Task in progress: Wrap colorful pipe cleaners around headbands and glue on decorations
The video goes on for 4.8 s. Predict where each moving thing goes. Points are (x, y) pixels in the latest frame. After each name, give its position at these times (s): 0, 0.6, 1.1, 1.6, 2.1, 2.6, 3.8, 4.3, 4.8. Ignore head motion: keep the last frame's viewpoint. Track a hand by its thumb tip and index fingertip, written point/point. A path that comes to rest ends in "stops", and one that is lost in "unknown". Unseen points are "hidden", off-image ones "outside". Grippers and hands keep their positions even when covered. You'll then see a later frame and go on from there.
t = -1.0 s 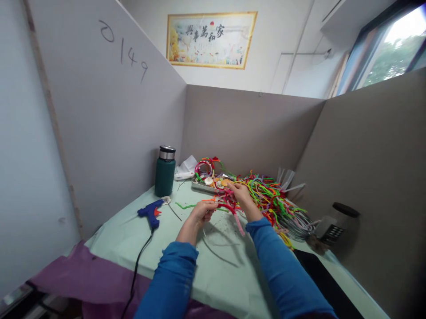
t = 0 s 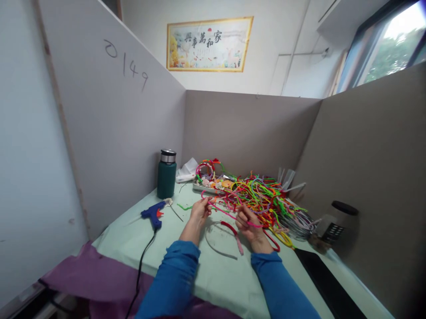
hot pink pipe cleaner: (230, 215) (231, 213) (232, 213) (228, 210) (214, 223) (246, 228) (231, 205) (225, 206) (212, 200)
left hand: (208, 197)/(211, 197) (204, 196)/(204, 194) (200, 194)/(200, 193) (199, 193)/(198, 193) (221, 204)/(218, 204) (221, 207)/(222, 210) (215, 197)/(213, 202) (226, 203)/(223, 209) (218, 199)/(217, 203)
right hand: (243, 206)/(242, 211) (252, 203)/(249, 209) (253, 204)/(251, 210) (255, 205)/(250, 204) (224, 215)/(223, 206) (230, 211)/(227, 210) (247, 205)/(246, 207) (238, 207)/(236, 208) (241, 207)/(241, 207)

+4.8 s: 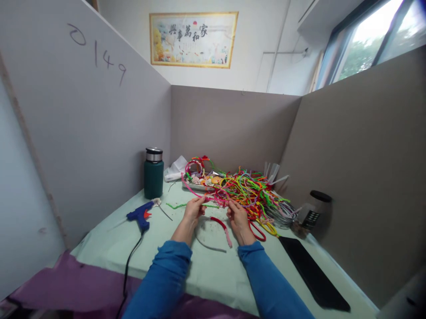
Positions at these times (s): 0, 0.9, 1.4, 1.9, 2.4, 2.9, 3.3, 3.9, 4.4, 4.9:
hot pink pipe cleaner: (201, 197) (183, 200) (186, 192) (188, 193) (195, 192) (216, 183) (225, 184) (223, 192) stops
left hand: (207, 196)/(206, 200) (215, 203)/(212, 211) (213, 204)/(210, 213) (211, 197)/(210, 204) (216, 200)/(211, 210) (210, 215)/(209, 214) (212, 216)/(214, 217) (218, 214)/(212, 219) (219, 216)/(217, 220) (221, 218)/(218, 220)
right hand: (229, 202)/(229, 202) (216, 208)/(214, 209) (216, 207)/(215, 211) (216, 207)/(217, 212) (212, 213)/(214, 217) (218, 207)/(220, 209) (218, 207)/(221, 209) (217, 209)/(221, 213) stops

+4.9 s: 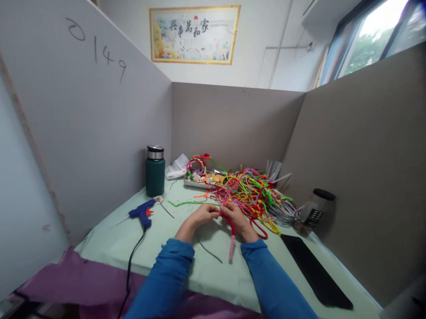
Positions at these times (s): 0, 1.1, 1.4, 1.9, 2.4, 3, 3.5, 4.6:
headband partly wrapped in red and pink: (219, 214) (220, 214) (220, 214) (222, 211) (221, 206) (219, 202) (215, 199) (217, 202)
hot pink pipe cleaner: (224, 191) (226, 191) (226, 190) (231, 196) (234, 195) (242, 201) (250, 206) (246, 203)
left hand: (222, 216)/(220, 218) (222, 216)/(221, 219) (222, 217)/(221, 218) (223, 213)/(223, 213) (224, 207)/(221, 207) (221, 202)/(219, 202) (217, 200)/(215, 201) (218, 199)/(212, 205)

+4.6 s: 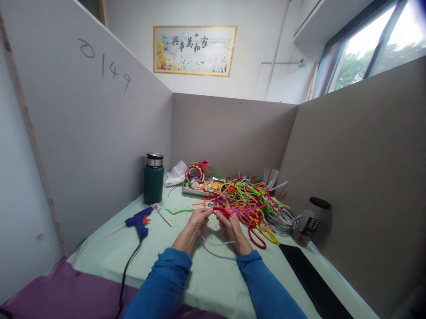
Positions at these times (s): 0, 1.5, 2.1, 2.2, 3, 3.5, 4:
headband partly wrapped in red and pink: (215, 210) (216, 213) (216, 215) (216, 215) (216, 218) stops
hot pink pipe cleaner: (244, 211) (240, 255) (238, 258) (237, 258) (243, 262) (241, 262) (238, 262)
left hand: (216, 207)/(211, 213) (220, 219)/(214, 219) stops
right hand: (218, 213)/(222, 224) (217, 215)/(215, 215) (216, 215)/(215, 218) (216, 215)/(214, 217) (219, 215)/(218, 219) (216, 222)/(216, 220) (217, 221)/(216, 222)

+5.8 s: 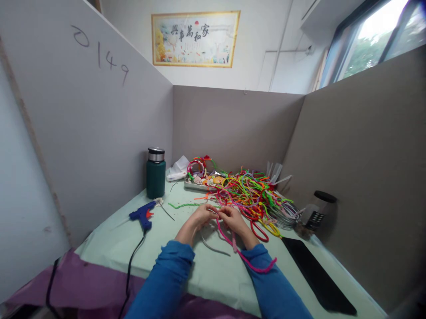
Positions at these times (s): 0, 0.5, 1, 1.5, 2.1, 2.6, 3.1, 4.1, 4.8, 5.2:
headband partly wrapped in red and pink: (217, 214) (217, 214) (218, 214) (219, 213) (218, 212) (219, 211) (221, 210) (216, 204) stops
hot pink pipe cleaner: (242, 255) (242, 257) (244, 257) (243, 256) (243, 255) (239, 251) (241, 243) (241, 229) (240, 223) (245, 209)
left hand: (219, 216)/(217, 212) (216, 218)/(217, 213) (219, 215)/(218, 213) (219, 212)/(216, 214) (217, 210)/(216, 215) (220, 210)/(216, 217) (223, 211)/(220, 213) (218, 203)/(215, 206) stops
right hand: (218, 213)/(219, 216) (218, 213)/(219, 218) (220, 212)/(221, 216) (219, 213)/(221, 216) (217, 212)/(218, 212) (220, 207)/(219, 213) (223, 206)/(223, 211) (224, 208)/(222, 202) (223, 207)/(221, 205) (227, 204)/(228, 208)

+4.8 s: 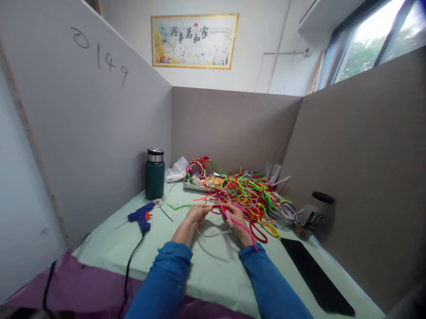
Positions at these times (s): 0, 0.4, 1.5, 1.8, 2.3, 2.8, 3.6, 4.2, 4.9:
headband partly wrapped in red and pink: (214, 206) (216, 208) (207, 198) (207, 199) (213, 206) (217, 209) stops
hot pink pipe cleaner: (239, 224) (244, 210) (223, 219) (228, 211) (222, 198) (233, 204) (230, 228) (241, 235) (201, 184)
left hand: (216, 205)/(211, 209) (217, 207)/(212, 209) (207, 199)/(201, 205) (207, 201)/(201, 205) (214, 206)/(207, 209) (219, 210)/(212, 212) (220, 218)/(217, 215) (222, 210)/(218, 215) (220, 210)/(215, 215)
right hand: (222, 208)/(220, 206) (226, 205)/(227, 209) (221, 214)/(221, 212) (221, 214)/(218, 212) (216, 215)/(217, 207) (217, 213)/(216, 207) (218, 211)/(218, 211) (220, 210)/(218, 210) (222, 207)/(218, 206)

